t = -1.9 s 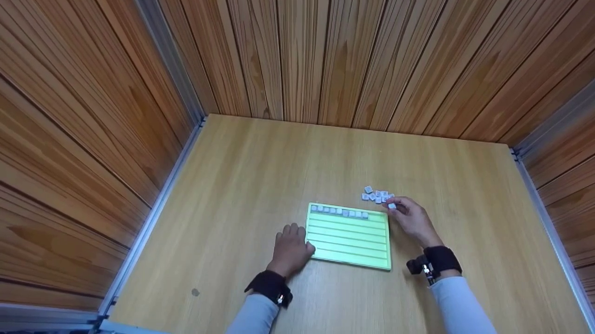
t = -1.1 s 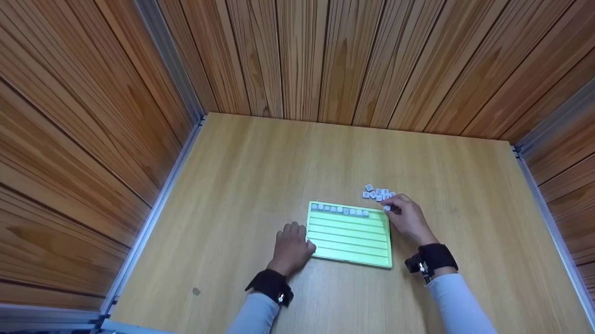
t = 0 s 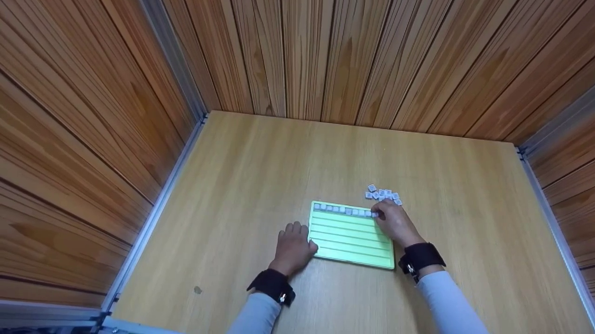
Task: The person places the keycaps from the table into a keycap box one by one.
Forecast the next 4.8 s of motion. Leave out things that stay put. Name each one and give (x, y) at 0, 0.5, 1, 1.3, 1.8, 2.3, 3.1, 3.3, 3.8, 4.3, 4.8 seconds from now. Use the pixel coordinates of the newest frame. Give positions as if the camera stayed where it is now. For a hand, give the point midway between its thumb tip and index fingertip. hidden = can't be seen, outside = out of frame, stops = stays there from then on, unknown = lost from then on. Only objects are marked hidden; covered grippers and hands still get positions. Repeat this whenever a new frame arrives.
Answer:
right hand: (378, 216) (378, 216) (386, 208) (399, 202) (405, 204) (401, 204) (401, 207) (403, 208) (400, 206) stops

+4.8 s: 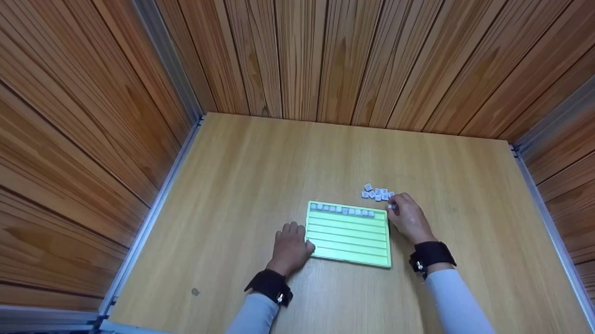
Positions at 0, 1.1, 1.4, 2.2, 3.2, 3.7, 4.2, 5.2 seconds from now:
small white keycap: (392, 206) (379, 214) stops
right hand: (393, 206) (381, 217) (380, 216) (387, 208) (398, 198) (396, 196) (395, 197) (392, 204)

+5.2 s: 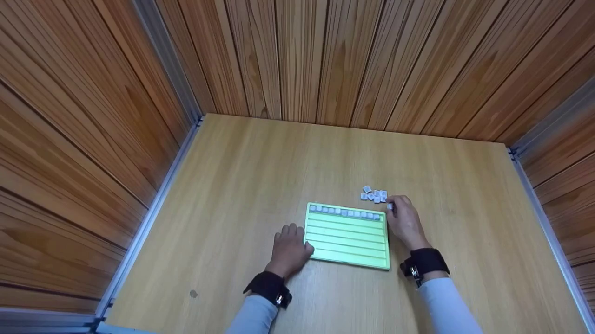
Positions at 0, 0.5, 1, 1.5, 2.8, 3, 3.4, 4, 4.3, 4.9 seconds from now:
small white keycap: (390, 206) (382, 213) (351, 216) (328, 216) (312, 214) stops
right hand: (391, 206) (379, 212) (353, 217) (330, 217) (316, 217) (317, 217) (319, 215) (352, 200) (367, 198) (386, 202)

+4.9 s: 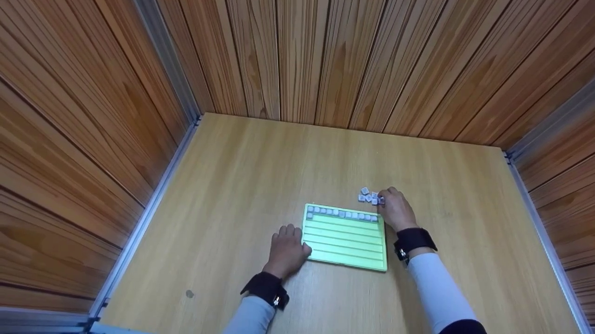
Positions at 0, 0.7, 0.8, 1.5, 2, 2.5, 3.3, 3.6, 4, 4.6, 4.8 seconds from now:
small white keycap: (381, 200) (380, 200) (382, 198) (384, 196) (372, 196) (352, 201) (321, 214) (316, 216) stops
right hand: (383, 204) (384, 205) (384, 204) (385, 197) (374, 199) (352, 202) (324, 215) (321, 217) (321, 218) (320, 215) (324, 213)

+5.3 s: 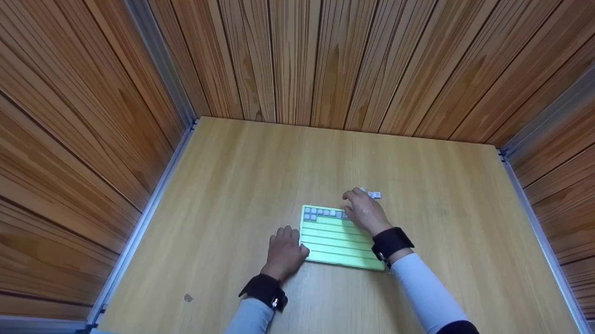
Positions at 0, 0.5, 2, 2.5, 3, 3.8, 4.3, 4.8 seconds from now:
small white keycap: (369, 202) (369, 202) (372, 202) (367, 200) (353, 203) (321, 217) stops
right hand: (347, 205) (366, 203) (372, 205) (368, 202) (352, 205) (325, 217) stops

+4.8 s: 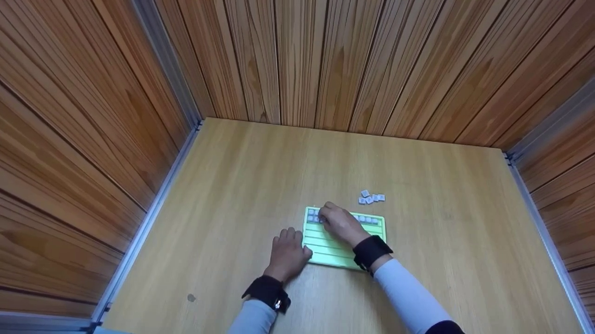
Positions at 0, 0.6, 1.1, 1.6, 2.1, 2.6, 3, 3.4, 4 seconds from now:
small white keycap: (381, 198) (381, 198) (381, 197) (381, 197) (381, 197) (381, 199) (384, 199) (382, 203) (367, 206)
right hand: (326, 220) (347, 207) (366, 203) (379, 201) (381, 200) (384, 204) (385, 202) (383, 203) (368, 208)

